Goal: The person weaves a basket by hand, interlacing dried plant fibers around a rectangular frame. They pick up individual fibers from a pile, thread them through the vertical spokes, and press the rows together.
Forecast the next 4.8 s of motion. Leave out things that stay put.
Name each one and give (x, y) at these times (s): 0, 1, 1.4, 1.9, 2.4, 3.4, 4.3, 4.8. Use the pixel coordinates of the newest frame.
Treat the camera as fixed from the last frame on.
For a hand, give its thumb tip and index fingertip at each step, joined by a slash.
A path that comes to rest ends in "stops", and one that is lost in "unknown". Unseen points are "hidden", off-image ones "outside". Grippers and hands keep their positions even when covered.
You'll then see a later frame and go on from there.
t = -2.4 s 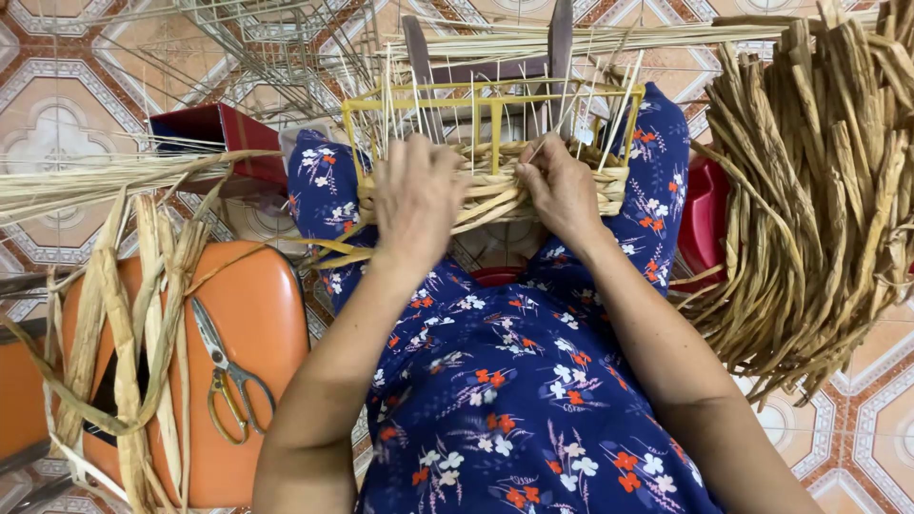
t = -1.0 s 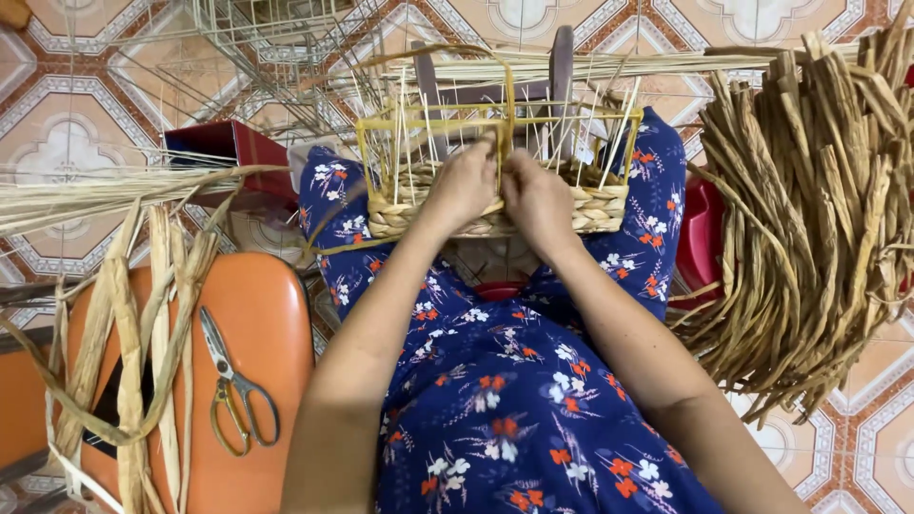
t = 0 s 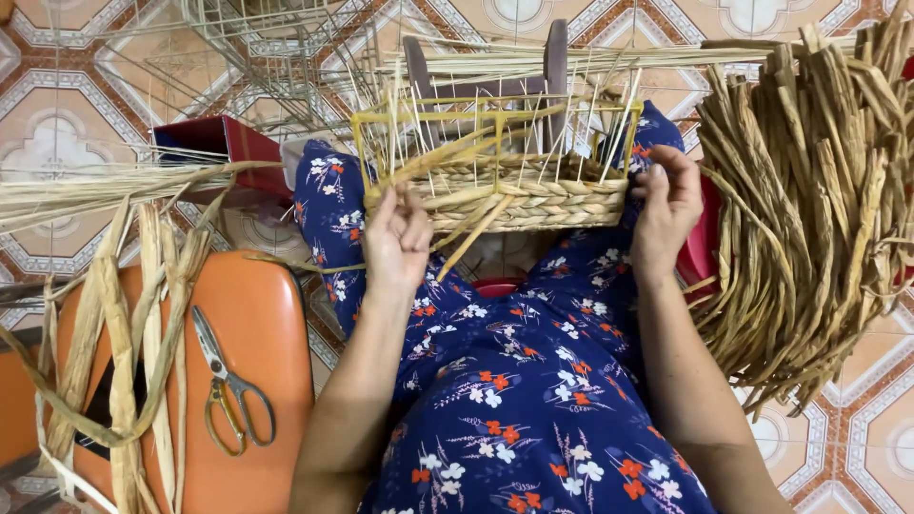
left hand: (388, 189)/(403, 185) (251, 211)/(243, 201) (400, 244)/(373, 213) (492, 222)/(465, 201) (475, 201)/(478, 192) (467, 204)/(460, 176) (450, 210)/(460, 201) (460, 194)/(463, 205)
right hand: (658, 166)/(657, 151) (623, 163)/(626, 139) (617, 158)/(619, 135) (625, 153)/(633, 123) (500, 207)/(494, 176) (491, 199)/(481, 181) (477, 204)/(472, 185) (483, 190)/(486, 180)

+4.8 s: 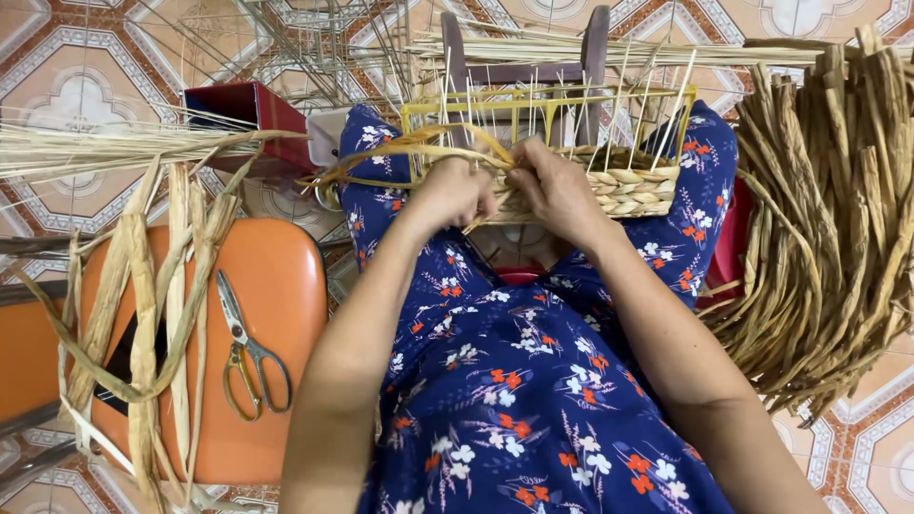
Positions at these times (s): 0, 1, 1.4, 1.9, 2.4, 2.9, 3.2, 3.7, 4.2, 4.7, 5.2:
left hand: (488, 175)/(490, 187) (462, 173)/(428, 140) (466, 200)/(454, 187) (498, 217)/(471, 187) (472, 194)/(467, 179) (467, 181)/(464, 176) (475, 137)/(480, 151) (451, 200)/(432, 181) (384, 193)/(370, 179) (321, 202)/(321, 192) (493, 224)/(503, 210)
right hand: (514, 173)/(518, 162) (490, 182)/(490, 161) (501, 166)/(514, 162) (503, 164)/(512, 157) (512, 164)/(509, 151) (491, 173)/(498, 163) (498, 170)/(499, 164) (475, 180)/(478, 169) (533, 173)/(533, 148) (793, 224)/(806, 218) (802, 225)/(800, 228)

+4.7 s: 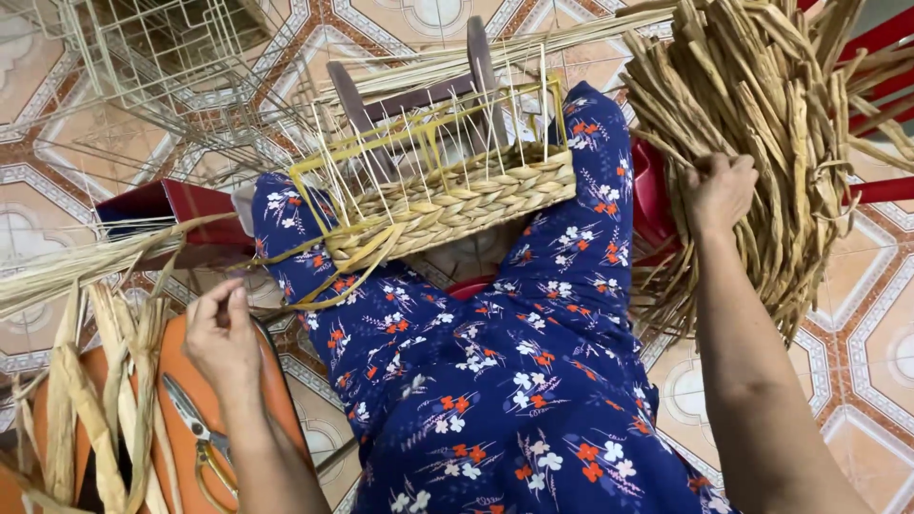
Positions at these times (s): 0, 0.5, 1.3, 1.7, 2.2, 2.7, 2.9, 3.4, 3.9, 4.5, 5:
long dried plant fiber strand: hidden (662, 131) (214, 341) (228, 334) (234, 339) (227, 323) (235, 328) (235, 328) (228, 330) (227, 334) (256, 347)
left hand: (239, 292)/(236, 283) (400, 266)/(407, 249) (118, 257)/(156, 237) (172, 280)/(171, 251) (377, 234)/(373, 223) (387, 237)/(378, 224) (388, 238)/(379, 232) (385, 254)/(367, 238) (372, 255)/(359, 234) (350, 250)/(345, 249) (320, 204)/(345, 198)
right hand: (692, 172)/(700, 164) (673, 182)/(671, 185) (478, 310)/(471, 297) (421, 225)/(411, 214) (405, 220)/(412, 216) (406, 248)/(409, 243) (388, 224)/(392, 217) (382, 200)/(391, 197) (382, 189)/(387, 192) (374, 223)/(377, 215) (377, 216)/(377, 213)

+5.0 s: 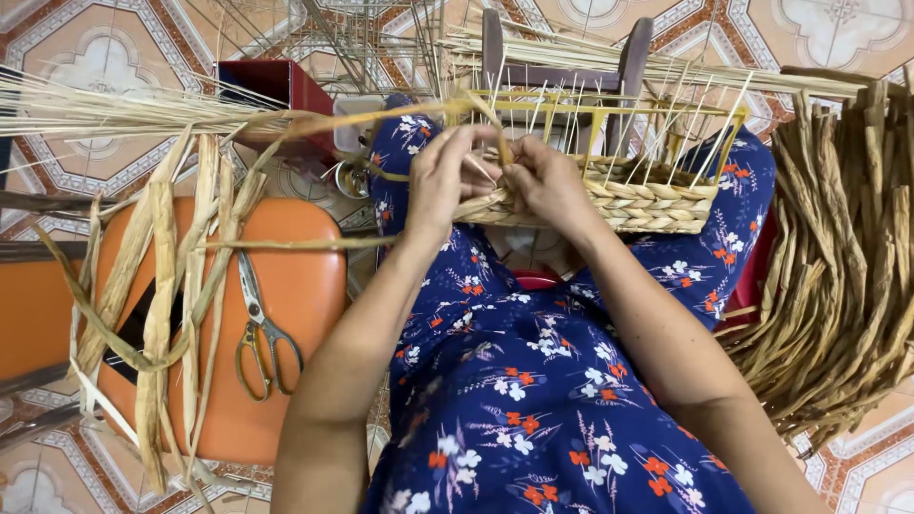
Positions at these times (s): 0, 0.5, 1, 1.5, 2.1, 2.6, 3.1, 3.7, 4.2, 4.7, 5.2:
long dried plant fiber strand: (343, 244) (340, 235) (330, 231) (307, 148) (293, 187) (303, 205) (284, 203) (294, 215) (319, 233) (343, 255) (343, 255)
left hand: (468, 133)/(490, 137) (450, 186)/(445, 176) (453, 191)/(456, 179) (461, 162)/(472, 150) (443, 157)/(424, 122) (457, 209)/(444, 184) (422, 194)/(413, 182) (433, 149)/(439, 143) (451, 155)/(464, 151) (412, 169)/(422, 174) (316, 167)/(318, 164)
right hand: (506, 168)/(506, 165) (497, 174)/(498, 170) (490, 170)/(486, 162) (480, 169)/(484, 165) (471, 176)/(462, 169) (475, 164)/(476, 154) (453, 188)/(449, 172) (469, 163)/(479, 145) (462, 172)/(462, 177) (563, 159)/(551, 148) (627, 179)/(617, 170)

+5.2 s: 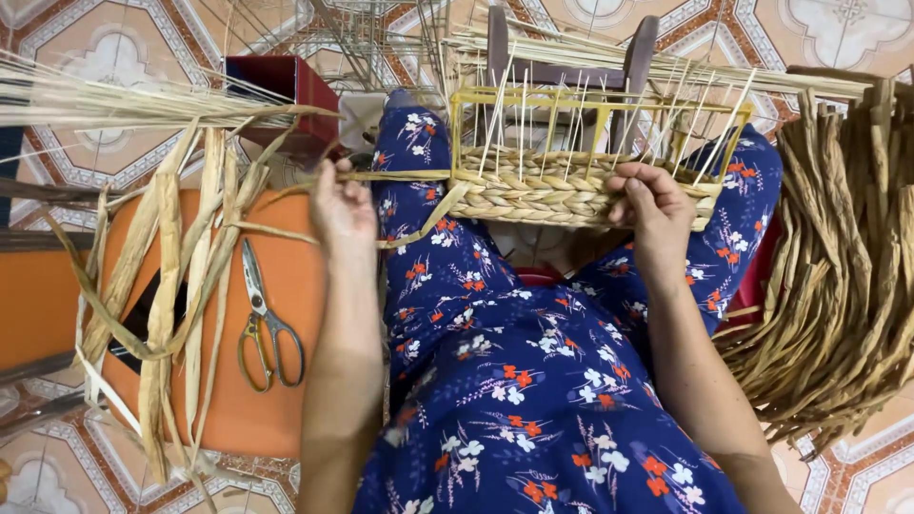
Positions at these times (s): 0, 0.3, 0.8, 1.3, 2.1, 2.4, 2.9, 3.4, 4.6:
rectangular woven basket with yellow frame: (590, 164) (595, 162) (591, 163) (595, 164) (534, 177) (583, 198) (606, 198) (628, 200) (610, 193)
long dried plant fiber strand: (380, 244) (344, 236) (299, 237) (309, 190) (280, 201) (483, 284) (678, 239) (565, 177) (587, 211)
left hand: (322, 163)/(324, 160) (331, 188)/(325, 193) (439, 204)/(438, 161) (447, 168)/(437, 168) (413, 134)/(407, 111) (496, 202)/(469, 151) (606, 237)/(606, 220) (711, 297)/(697, 287) (608, 247)/(599, 230)
right hand: (633, 181)/(623, 172) (570, 168)/(560, 157) (467, 167)/(462, 145) (442, 173)/(456, 157) (629, 210)/(639, 196) (679, 224)/(679, 210) (720, 249)/(719, 226) (695, 242)/(707, 231) (689, 233)/(708, 224)

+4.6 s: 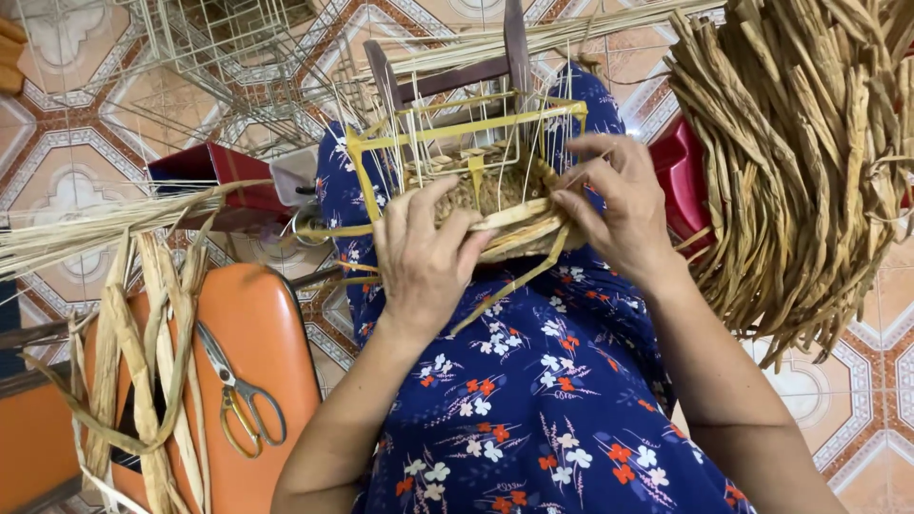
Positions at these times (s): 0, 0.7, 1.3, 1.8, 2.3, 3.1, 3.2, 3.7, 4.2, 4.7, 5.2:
long dried plant fiber strand: (364, 228) (361, 249) (384, 256) hidden hidden hidden hidden hidden hidden hidden hidden
left hand: (491, 234)/(474, 222) (466, 238)/(455, 236) (551, 250)/(533, 213) (494, 230)/(487, 217) (514, 205)/(523, 212) (516, 235)/(516, 200) (489, 220)/(484, 188) (491, 258)/(512, 211) (468, 237)/(452, 208) (513, 201)/(504, 210) (456, 239)/(439, 203)
right hand: (558, 195)/(569, 182) (569, 164)/(571, 168) (601, 170)/(592, 160) (536, 223)/(532, 203) (553, 202)/(551, 186) (540, 210)/(520, 194) (536, 212)/(532, 192) (545, 199)/(542, 171) (513, 211)/(517, 199) (534, 200)/(533, 192) (504, 213)/(512, 201)

